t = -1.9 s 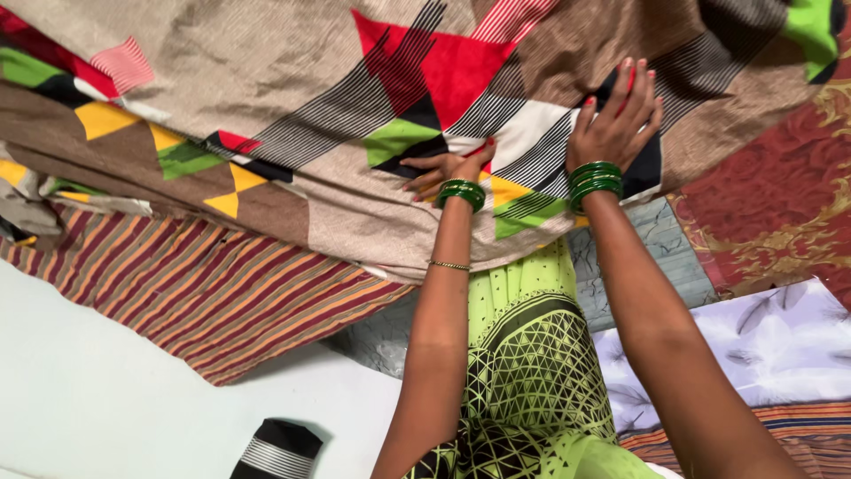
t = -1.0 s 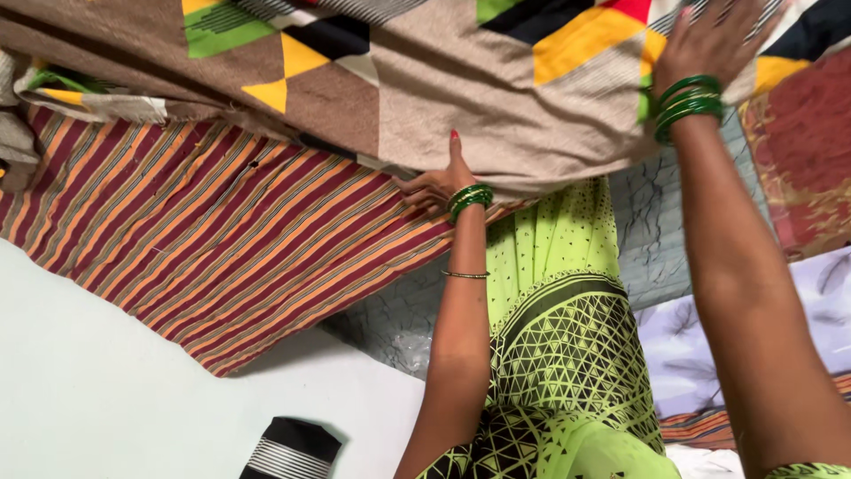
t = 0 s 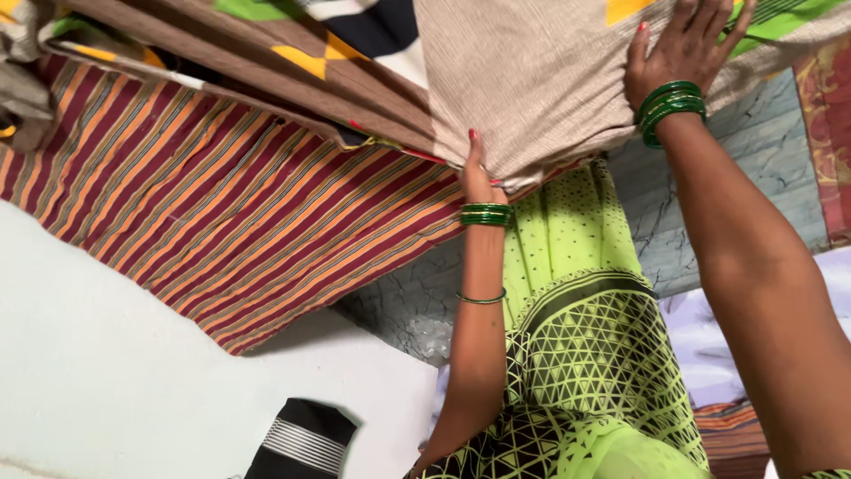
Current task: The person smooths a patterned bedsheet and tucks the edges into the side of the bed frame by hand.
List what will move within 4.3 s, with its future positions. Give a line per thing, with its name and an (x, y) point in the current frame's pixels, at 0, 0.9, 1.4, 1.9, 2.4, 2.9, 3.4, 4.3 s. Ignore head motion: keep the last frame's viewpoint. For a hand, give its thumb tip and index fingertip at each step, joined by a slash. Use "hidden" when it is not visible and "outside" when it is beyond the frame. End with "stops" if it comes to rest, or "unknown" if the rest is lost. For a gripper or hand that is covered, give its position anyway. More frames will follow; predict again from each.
brown geometric-patterned bedsheet: (459, 67) (540, 59) (539, 42) (538, 17) (568, 11) (569, 25) (543, 47) (508, 60)
left hand: (479, 134)/(475, 128) (427, 98)/(436, 112) (483, 193)/(481, 197) (500, 143)/(445, 169) (492, 151)/(488, 165) (507, 156)/(494, 161) (507, 141)/(463, 164) (399, 165)/(397, 148)
right hand: (644, 38)/outside (543, 183)/(545, 173) (562, 198)/(562, 190) (540, 180)/(538, 144) (553, 171)/(546, 146) (566, 174)/(561, 151) (568, 168)/(561, 141) (562, 152)/(559, 129)

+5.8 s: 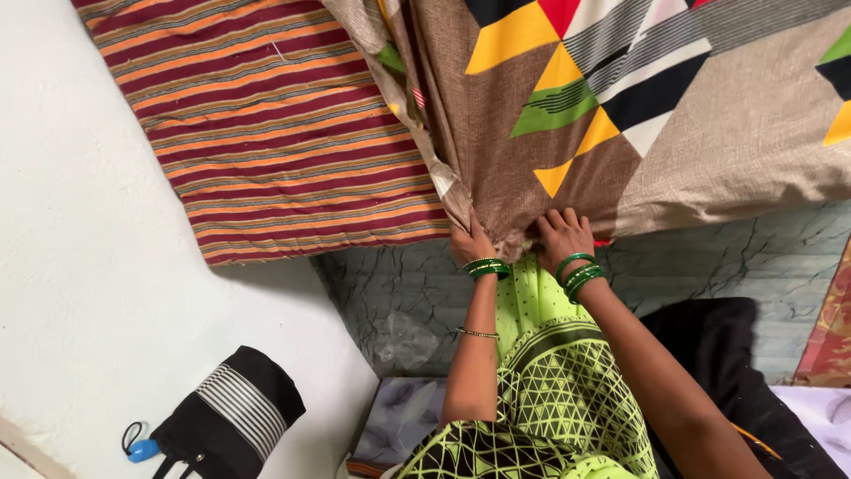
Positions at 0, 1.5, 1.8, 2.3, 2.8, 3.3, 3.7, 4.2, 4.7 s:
brown geometric-patterned bedsheet: (612, 106) (588, 134) (561, 149) (541, 151) (543, 156) (527, 154) (511, 153) (480, 157) (445, 166)
left hand: (469, 209)/(465, 220) (445, 169)/(443, 158) (435, 198)/(441, 202) (427, 228)/(429, 246) (465, 256)/(464, 236) (397, 158)/(387, 153) (322, 235)/(326, 226) (336, 201)/(333, 186) (328, 247)/(316, 259)
right hand: (546, 252)/(542, 222) (553, 228)/(543, 201) (554, 224)/(548, 196) (496, 243)/(516, 216) (451, 180)/(453, 168) (426, 280)/(419, 262) (437, 271)/(438, 257) (449, 270)/(451, 260) (436, 279)/(444, 259)

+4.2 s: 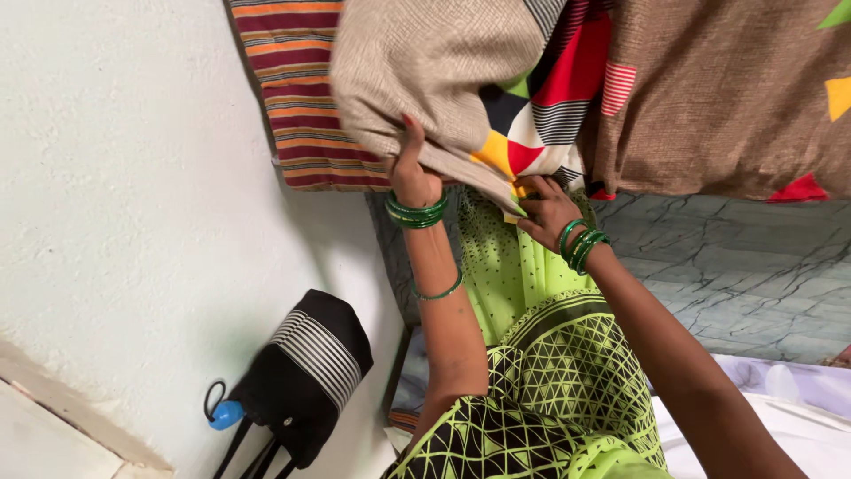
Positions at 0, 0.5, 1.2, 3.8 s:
brown geometric-patterned bedsheet: (598, 93) (536, 101) (521, 112) (591, 125)
left hand: (415, 127)/(407, 107) (380, 181)/(357, 195) (382, 157)/(339, 183) (478, 156)/(445, 143)
right hand: (522, 223)/(523, 211) (504, 231)/(511, 210) (532, 119)/(543, 98) (497, 70)/(501, 35)

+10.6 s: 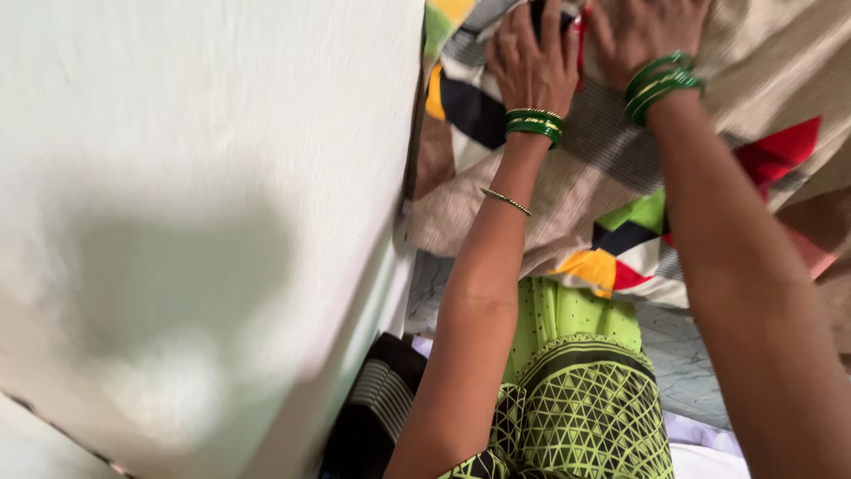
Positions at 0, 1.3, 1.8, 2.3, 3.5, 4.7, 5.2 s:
brown geometric-patterned bedsheet: (625, 146) (654, 52) (646, 39) (670, 28) outside (646, 24) (712, 100)
left hand: (573, 26)/outside (562, 19)/outside (567, 20)/outside (565, 32)/outside (553, 39)/outside outside outside

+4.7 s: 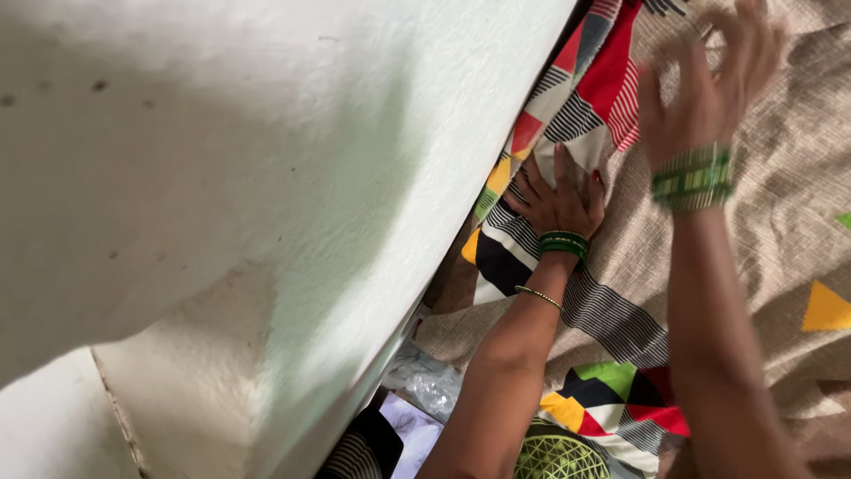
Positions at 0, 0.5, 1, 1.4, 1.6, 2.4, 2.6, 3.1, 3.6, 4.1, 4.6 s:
brown geometric-patterned bedsheet: (645, 233) (686, 305) (647, 346) (648, 337) (653, 329) (644, 308) (628, 306) (615, 305) (615, 287) (631, 248) (725, 140)
left hand: (594, 180)/(556, 147) (590, 166)/(554, 136) (544, 297)/(526, 269) (521, 322)/(496, 295) (506, 302)/(472, 275) (451, 305)/(447, 295) (442, 300)/(437, 291) (444, 308)/(441, 302) (478, 310)/(447, 289) (492, 296)/(498, 252) (569, 206)/(527, 173)
right hand: (667, 61)/(674, 56) (659, 212)/(702, 180) unknown

